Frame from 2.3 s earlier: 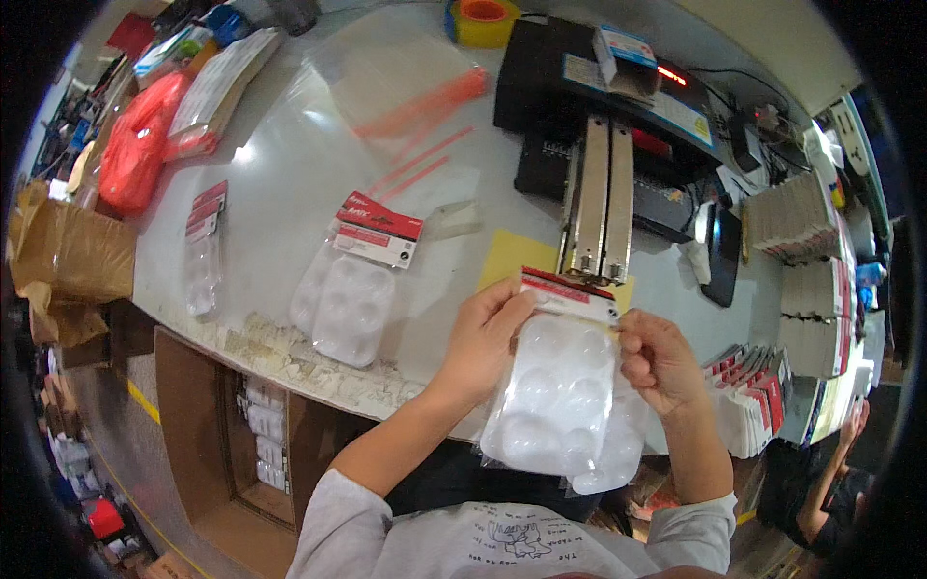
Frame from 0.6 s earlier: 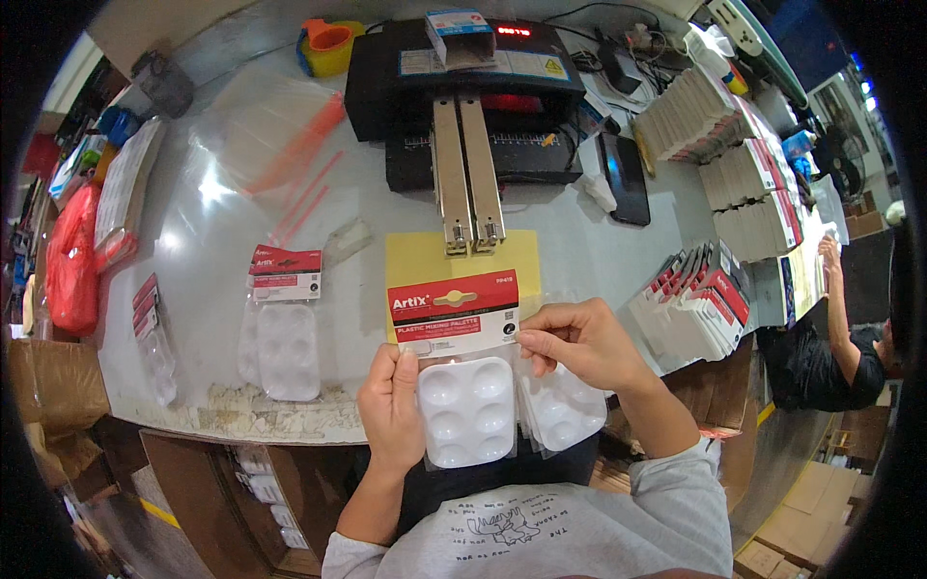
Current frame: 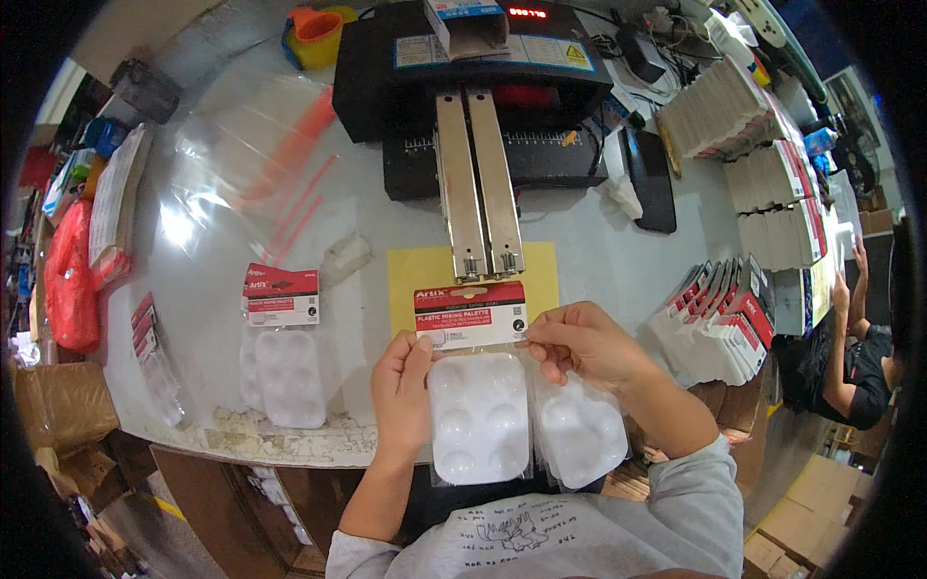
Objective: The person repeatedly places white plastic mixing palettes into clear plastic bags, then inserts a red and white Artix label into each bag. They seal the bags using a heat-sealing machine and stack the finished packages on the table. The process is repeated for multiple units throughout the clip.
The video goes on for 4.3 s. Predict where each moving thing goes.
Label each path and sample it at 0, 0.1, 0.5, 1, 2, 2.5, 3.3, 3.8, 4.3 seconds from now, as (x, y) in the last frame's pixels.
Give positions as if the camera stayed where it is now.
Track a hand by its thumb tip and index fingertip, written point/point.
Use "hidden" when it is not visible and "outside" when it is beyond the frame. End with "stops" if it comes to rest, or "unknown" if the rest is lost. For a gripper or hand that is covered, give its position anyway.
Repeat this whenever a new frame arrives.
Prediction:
bagged white palette: (479, 417) (476, 426) (488, 417) (474, 363) (291, 364) stops
red and white Artix label: (471, 316) (471, 320) (471, 309) (456, 256) (253, 289) stops
bagged white palette: hidden hidden hidden hidden hidden (530, 417) (509, 456) (484, 445) (482, 432)
red and white Artix label: hidden hidden hidden hidden (751, 327) (769, 331) (534, 394) (482, 347) (472, 329)
left hand: (421, 340)/(433, 359) (423, 344)/(432, 365) (422, 322)/(435, 343) (419, 281)/(426, 308) (524, 389)/(501, 388) (503, 394)/(494, 391) (491, 419)/(498, 417) (430, 394)/(444, 392) (425, 356)/(436, 368)
right hand: (532, 330)/(533, 352) (533, 333)/(531, 353) (541, 311)/(539, 331) (520, 278)/(520, 296) (710, 358)/(752, 270) (726, 323)/(758, 293) (525, 384)/(547, 369) (553, 361)/(551, 363) (537, 356)/(537, 375)

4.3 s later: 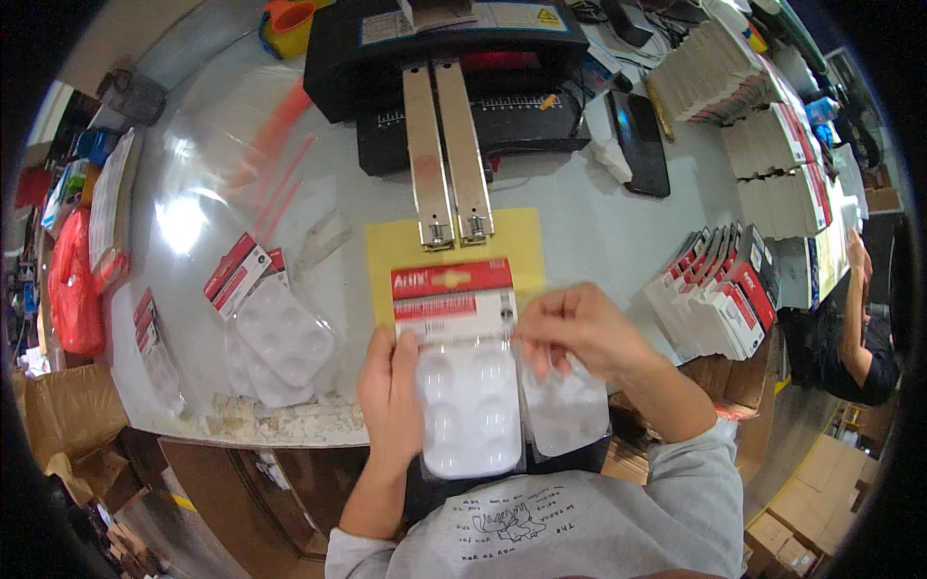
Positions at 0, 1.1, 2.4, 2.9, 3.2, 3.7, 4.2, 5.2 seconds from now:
bagged white palette: (469, 408) (316, 374) stops
red and white Artix label: (453, 301) (299, 298) stops
bagged white palette: (565, 405) (563, 388) (550, 428) (552, 441) (551, 452) (548, 463) (547, 457) (491, 433)
red and white Artix label: hidden (746, 298) (616, 419) (630, 455) (638, 469) (615, 471) (581, 468) (540, 374)
left hand: (402, 330)/(416, 342) (520, 360)/(504, 356) (527, 395)/(532, 380) (518, 397)/(527, 384) (521, 399)/(530, 384) (521, 400)/(526, 385) (526, 403)/(525, 392) (417, 365)/(432, 363)
right hand: (519, 327)/(521, 347) (723, 321)/(752, 242) (589, 344)/(587, 329) (578, 380)/(578, 361) (578, 391)/(573, 365) (587, 362)/(570, 357) (564, 368)/(577, 357) (551, 360)/(542, 369)

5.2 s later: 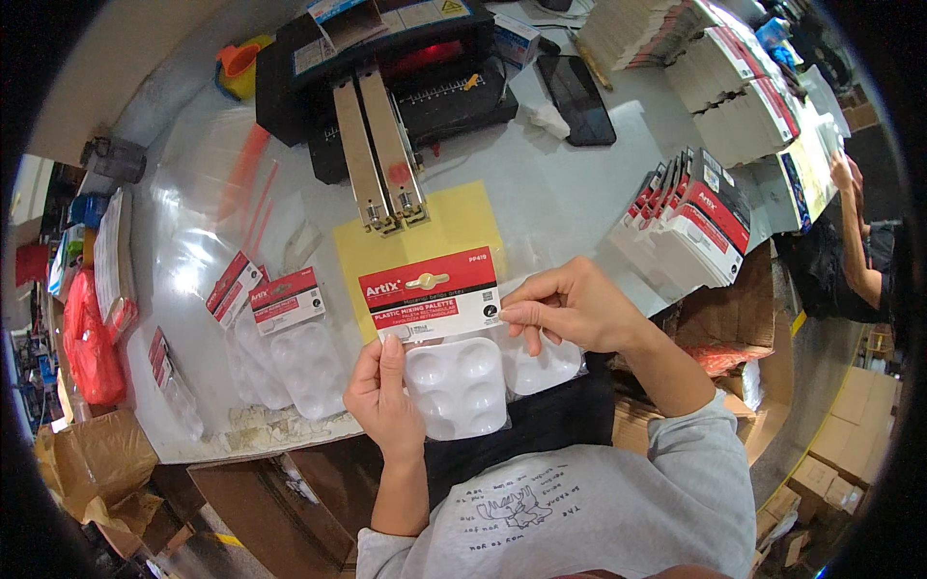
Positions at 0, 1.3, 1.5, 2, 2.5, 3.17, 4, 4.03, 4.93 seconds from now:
bagged white palette: (455, 388) (425, 303) (424, 302) (304, 355) (267, 374) (267, 374) (267, 374) (267, 374) hidden
red and white Artix label: (432, 295) (383, 210) (386, 208) (274, 308) (229, 318) stops
bagged white palette: (425, 364) (425, 364) (425, 364) (425, 364) (435, 371) (419, 377) (427, 361) (428, 364) (303, 368)
red and white Artix label: hidden hidden hidden (706, 209) (715, 224) (447, 311) (409, 282) (409, 283) (271, 300)
left hand: (387, 339)/(403, 337) (361, 246)/(378, 265) (359, 244)/(375, 260) (341, 352)/(289, 316) (413, 323)/(397, 323) (431, 351)/(435, 350) (374, 336)/(389, 334) (375, 338)/(389, 337) (276, 326)/(264, 319)
right hand: (509, 313)/(507, 326) (452, 215)/(451, 229) (445, 217)/(444, 232) (706, 239)/(721, 176) (702, 245)/(725, 188) (443, 331)/(466, 296) (493, 301)/(495, 313) (492, 302)/(496, 315) (683, 232)/(718, 164)

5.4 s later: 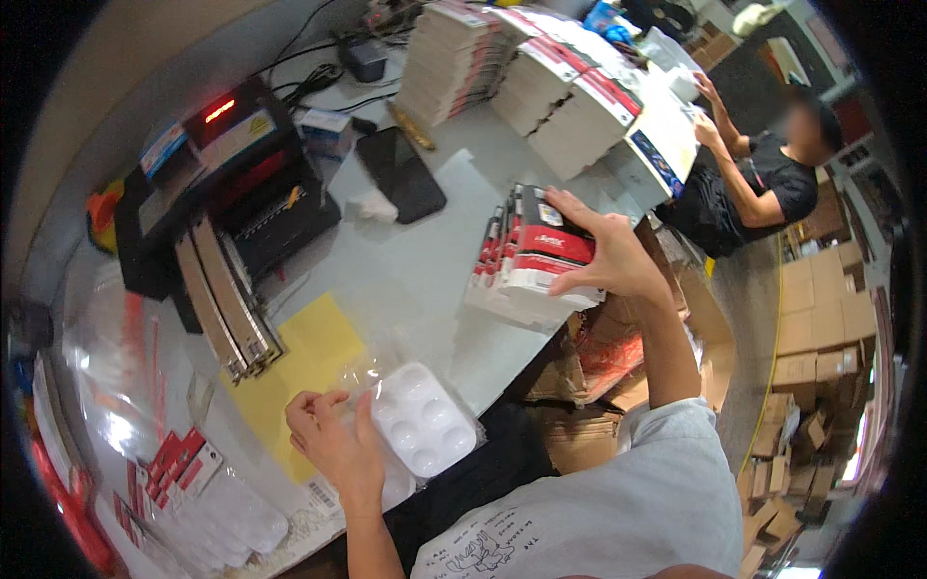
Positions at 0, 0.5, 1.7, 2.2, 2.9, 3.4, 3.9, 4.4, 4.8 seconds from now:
bagged white palette: (384, 470) (391, 437) (402, 516) (400, 505) (388, 472) (367, 469) (345, 467) (321, 435) (317, 445)
red and white Artix label: (553, 261) (542, 253) (354, 445) (347, 435) (322, 409) (344, 400) (301, 391) (264, 363) (263, 367)
left hand: (360, 403)/(339, 404) (301, 423)/(313, 412) (335, 478)/(350, 458) (334, 469)/(350, 456) (315, 432)/(322, 418) (309, 443)/(320, 439) (272, 446)/(280, 433) (246, 406)/(265, 417) (233, 421)/(238, 425)
right hand: (555, 297)/(556, 199) (535, 295)/(545, 216) (366, 490)/(358, 441) (366, 494)/(358, 445) (314, 420)/(335, 392) (315, 388)/(335, 367) (365, 396)/(370, 407) (312, 354)/(319, 373) (367, 317)/(355, 302)

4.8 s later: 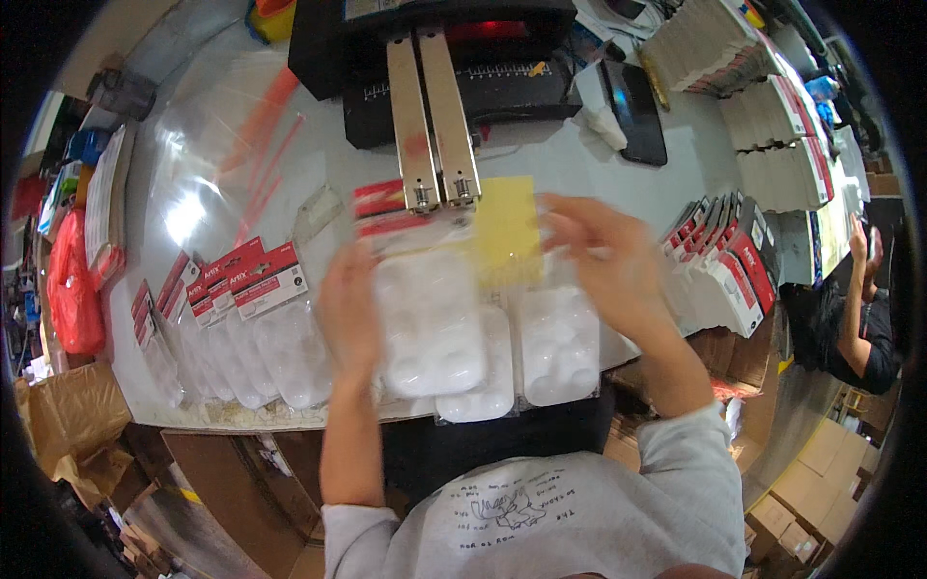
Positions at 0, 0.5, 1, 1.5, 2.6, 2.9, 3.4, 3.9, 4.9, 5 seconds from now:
bagged white palette: (429, 321) (306, 314) (306, 314) (306, 314) (306, 314) (306, 314) (306, 314) hidden hidden hidden
red and white Artix label: (411, 214) (261, 256) (261, 256) (261, 256) (261, 256) (261, 256) (261, 256) hidden hidden hidden
bagged white palette: (559, 345) (559, 345) (517, 382) (481, 394) (454, 332) (455, 336) (415, 321) (315, 302) stops
red and white Artix label: hidden (742, 268) (554, 308) (505, 319) (438, 237) (440, 236) (395, 218) (281, 229) stops
bagged white palette: hidden hidden hidden hidden hidden hidden (475, 366) (471, 360) (484, 398) (488, 390)
red and white Artix label: hidden hidden hidden hidden hidden hidden hidden (744, 266) (510, 341) (514, 308)
left hand: (347, 255)/(346, 261) (522, 310)/(499, 304) (482, 357)/(486, 342) (462, 350)/(468, 354) (387, 259)/(405, 280) (390, 256)/(409, 277) (338, 251)/(346, 255) (436, 322)/(415, 322) (468, 347)/(476, 340) (465, 346)/(475, 344)
right hand: (578, 222)/(569, 201) (721, 299)/(760, 219) (554, 330)/(560, 270) (476, 327)/(520, 304) (503, 245)/(500, 259) (504, 239)/(498, 251) (586, 224)/(586, 199) (727, 282)/(758, 214) (497, 341)/(504, 301) (497, 315)/(513, 276)

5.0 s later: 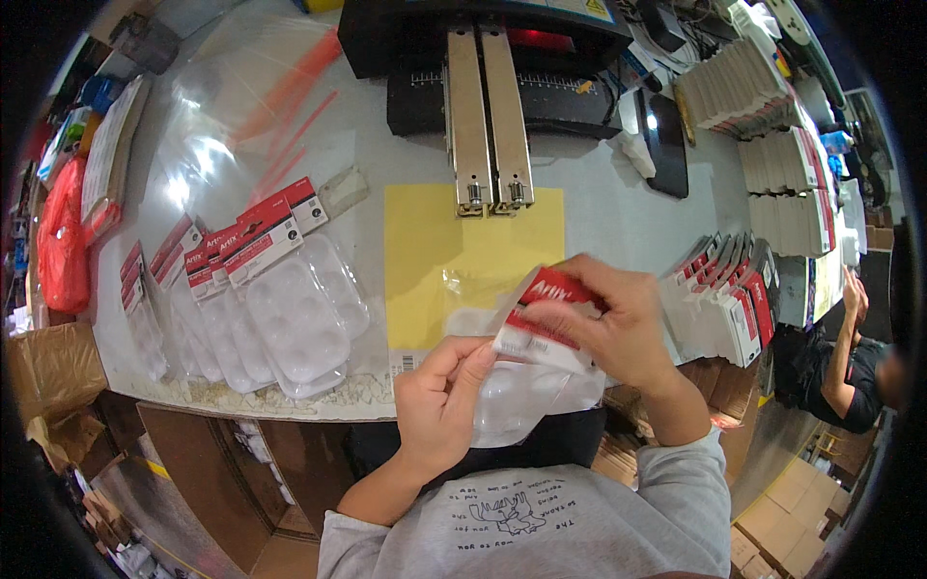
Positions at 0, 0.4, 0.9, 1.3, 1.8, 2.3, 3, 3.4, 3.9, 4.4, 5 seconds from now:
bagged white palette: (510, 398) (514, 394) (498, 371) (493, 376) (483, 334) (457, 317) (368, 289) stops
red and white Artix label: (550, 318) (528, 325) (480, 287) (480, 289) (470, 238) (438, 209) (327, 217) stops
bagged white palette: hidden hidden hidden hidden hidden (484, 371) (486, 375) (507, 396) (514, 394) (477, 379) (467, 330)
red and white Artix label: hidden hidden hidden hidden hidden hidden (756, 309) (540, 320) (522, 321) (481, 285) (467, 232)
left hand: (488, 351)/(495, 350) (485, 351)/(487, 354) (426, 326)/(442, 326) (422, 328)/(437, 335) (417, 257)/(434, 277) (380, 244)/(388, 250) (463, 330)/(461, 324) (490, 357)/(494, 358) (491, 347)/(486, 347) (427, 319)/(440, 321) (410, 254)/(424, 267)
right hand: (527, 324)/(545, 287) (514, 326)/(548, 301) (552, 324)/(545, 330) (556, 326)/(547, 335) (533, 259)/(527, 274) (604, 239)/(602, 220) (734, 306)/(763, 273) (515, 327)/(539, 296) (508, 323)/(546, 299) (556, 318)/(545, 319) (536, 258)/(530, 271)

